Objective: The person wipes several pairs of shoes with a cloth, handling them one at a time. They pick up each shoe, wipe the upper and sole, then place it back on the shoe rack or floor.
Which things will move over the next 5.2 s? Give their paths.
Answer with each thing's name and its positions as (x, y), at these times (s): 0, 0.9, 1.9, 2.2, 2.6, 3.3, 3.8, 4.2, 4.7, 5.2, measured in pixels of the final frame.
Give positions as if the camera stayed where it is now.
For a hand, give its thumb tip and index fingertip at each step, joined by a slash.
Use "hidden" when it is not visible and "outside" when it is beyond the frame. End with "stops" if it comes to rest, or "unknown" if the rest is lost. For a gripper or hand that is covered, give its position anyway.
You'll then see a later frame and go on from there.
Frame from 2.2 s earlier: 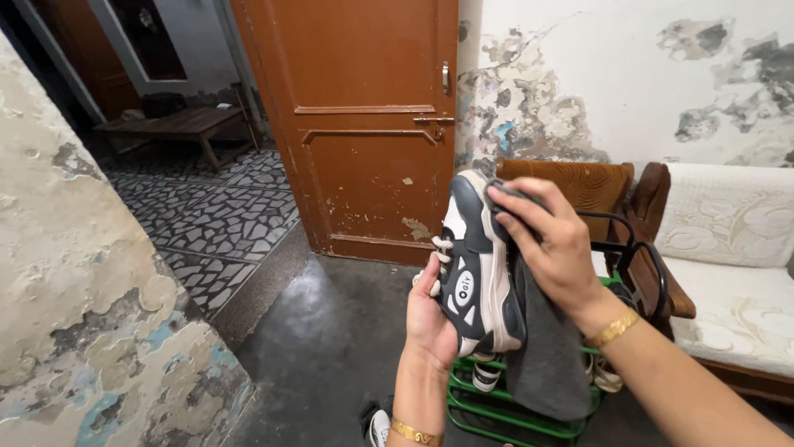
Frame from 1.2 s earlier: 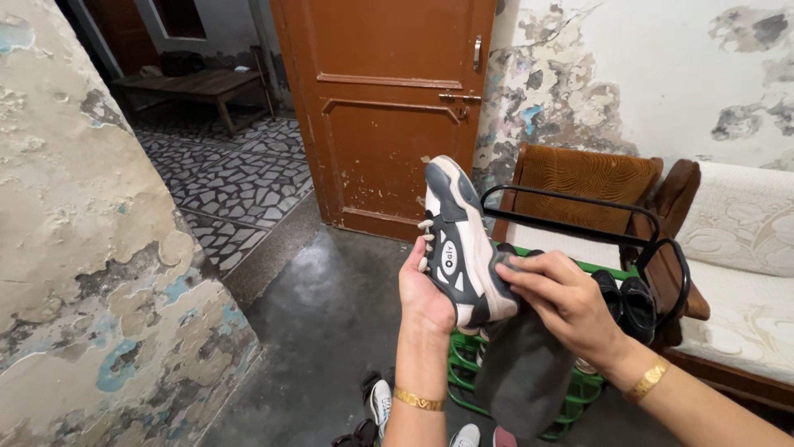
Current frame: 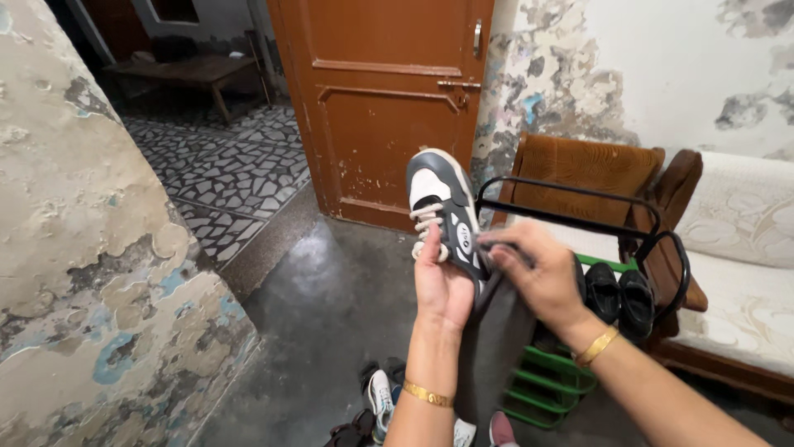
grey and white lace-up sneaker: (447, 217) (446, 222) (483, 244) (491, 241) (448, 222) (461, 264) (477, 229) (465, 235) (473, 253) (472, 233)
grey cloth with pink lining: (494, 335) (488, 338) (541, 304) (553, 309) (489, 327) (522, 274) (515, 286) (522, 270) (537, 297) (517, 289)
left hand: (429, 225)/(452, 213) (426, 228)/(448, 214) (459, 246)/(504, 235) (435, 234)/(488, 233) (394, 227)/(434, 246) (491, 239)/(511, 279) (437, 235)/(474, 226) (429, 237)/(470, 242) (464, 234)/(517, 228) (420, 227)/(469, 225)
right hand: (490, 254)/(487, 237) (472, 272)/(489, 272) (518, 148)/(515, 160) (539, 158)/(529, 189) (500, 246)/(509, 236) (483, 187)/(493, 182) (522, 217)/(514, 204) (556, 183)/(544, 170) (499, 173)/(507, 170) (528, 203)/(505, 206)

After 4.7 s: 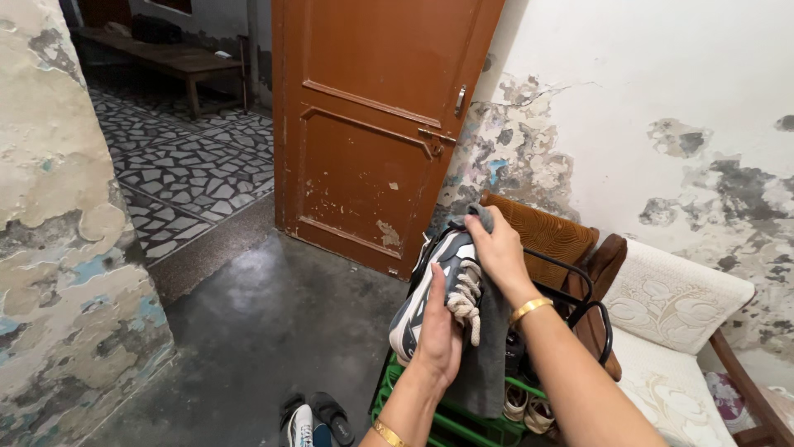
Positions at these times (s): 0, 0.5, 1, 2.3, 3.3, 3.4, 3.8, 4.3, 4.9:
grey and white lace-up sneaker: (438, 288) (442, 268) (426, 283) (448, 254) (432, 276) (437, 274) (420, 292) (456, 283) (438, 292)
grey cloth with pink lining: (486, 341) (468, 332) (472, 299) (454, 350) (471, 334) (486, 319) (475, 345) (530, 308) (494, 313)
left hand: (433, 268)/(480, 271) (394, 253)/(441, 259) (428, 261)/(450, 301) (401, 260)/(439, 262) (478, 291)/(471, 298) (477, 291)/(474, 295) (477, 303)/(477, 277) (491, 305)/(484, 285) (482, 300)/(471, 322)
right hand: (470, 218)/(477, 218) (490, 251)/(468, 251) (470, 229)/(478, 213) (475, 289)/(461, 293) (468, 240)/(472, 227) (481, 221)/(487, 212) (434, 274)/(435, 262) (523, 207)/(517, 212) (496, 238)/(483, 245)

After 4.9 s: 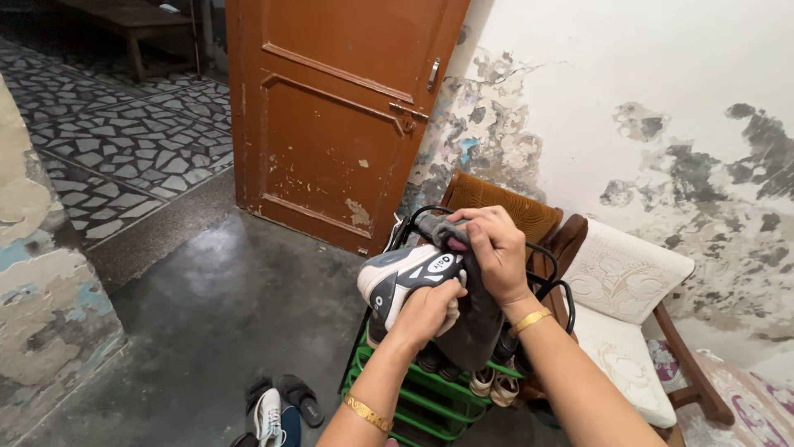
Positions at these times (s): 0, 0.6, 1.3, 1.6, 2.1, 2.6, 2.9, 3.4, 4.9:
grey and white lace-up sneaker: (412, 281) (431, 258) (434, 263) (410, 254) (414, 245) (409, 281) (419, 277) (407, 235) (422, 262)
grey cloth with pink lining: (471, 304) (472, 295) (483, 335) (444, 327) (449, 317) (459, 328) (466, 329) (427, 329) (501, 354)
left hand: (457, 288)/(445, 312) (406, 234)/(452, 244) (400, 245)/(437, 251) (375, 236)/(412, 245) (369, 242)/(401, 259) (403, 253)/(446, 250) (396, 249)/(446, 271) (365, 249)/(378, 269) (430, 270)/(431, 273)
right hand: (475, 225)/(461, 231) (479, 208)/(483, 184) (458, 184)/(461, 156) (418, 232)/(437, 186) (473, 213)/(476, 191) (431, 215)/(434, 204) (450, 199)/(437, 205) (447, 256)/(440, 238) (526, 271)/(532, 248)

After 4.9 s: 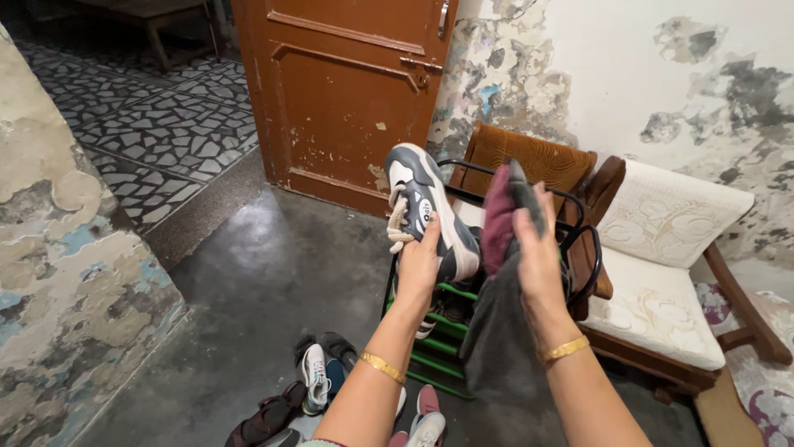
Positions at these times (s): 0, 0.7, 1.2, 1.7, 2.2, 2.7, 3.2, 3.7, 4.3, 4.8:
grey and white lace-up sneaker: (424, 211) (414, 196) (424, 236) (419, 281) (383, 315) (386, 334) (390, 319) (387, 319) (398, 318) (402, 314)
grey cloth with pink lining: (502, 292) (464, 318) (445, 341) (527, 317) (441, 357) (424, 377) (430, 346) (428, 355) stops
left hand: (431, 218)/(437, 221) (421, 212)/(439, 207) (389, 213)/(422, 206) (441, 311)/(427, 290) (396, 351)/(387, 343) (393, 355)/(392, 351) (410, 318)/(408, 314) (410, 313)/(406, 314) (397, 327)/(394, 307) (400, 318)/(397, 307)
right hand: (523, 208)/(533, 185) (438, 233)/(434, 197) (469, 296)/(433, 283) (548, 285)/(545, 258) (474, 309)/(473, 295) (417, 347)/(427, 331) (426, 326)/(429, 325) (422, 328)/(429, 321) (423, 333)/(426, 326) (426, 329)/(431, 319)

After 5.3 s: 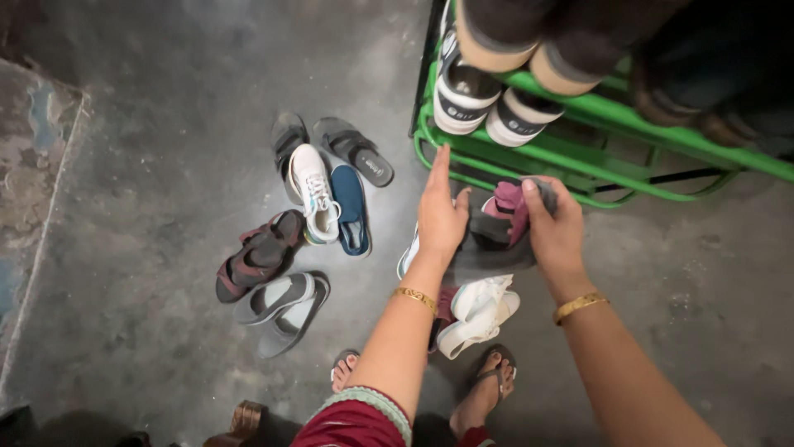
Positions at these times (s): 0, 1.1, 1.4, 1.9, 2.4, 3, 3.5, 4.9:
grey cloth with pink lining: (499, 230) (435, 294) (513, 327) outside hidden hidden hidden hidden
blue slip-on shoe: (351, 210) (371, 263) (458, 285) outside hidden hidden hidden hidden
left hand: (465, 193)/(441, 145) (381, 273)/(377, 267) (451, 389)/(457, 359) outside unknown
right hand: (527, 185)/(522, 186) (467, 247)/(452, 249) (529, 269)/(507, 272) outside unknown

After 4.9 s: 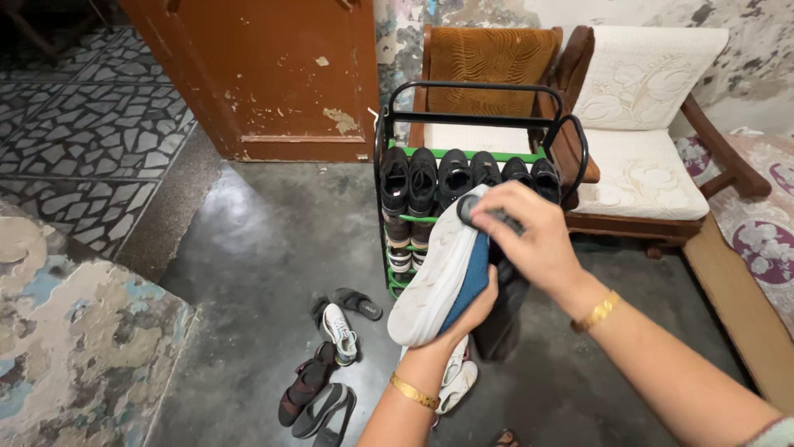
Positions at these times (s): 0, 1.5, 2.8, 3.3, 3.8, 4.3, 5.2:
grey cloth with pink lining: (502, 292) (508, 256) (509, 260) (515, 281) (458, 333) (481, 263) (461, 273)
blue slip-on shoe: (447, 271) (440, 223) (429, 219) (468, 248) (448, 217) (450, 186) (452, 195)
left hand: (493, 264)/(481, 229) (489, 228)/(482, 210) (363, 221)/(437, 200) (396, 221)/(495, 205) (370, 204)/(435, 173) (471, 232)/(452, 207) (419, 209)/(451, 200)
right hand: (478, 222)/(478, 212) (493, 142)/(491, 135) (410, 268)/(403, 249) (527, 132)/(490, 146) (485, 236)/(459, 222) (475, 204)/(478, 195) (441, 222)/(431, 209)

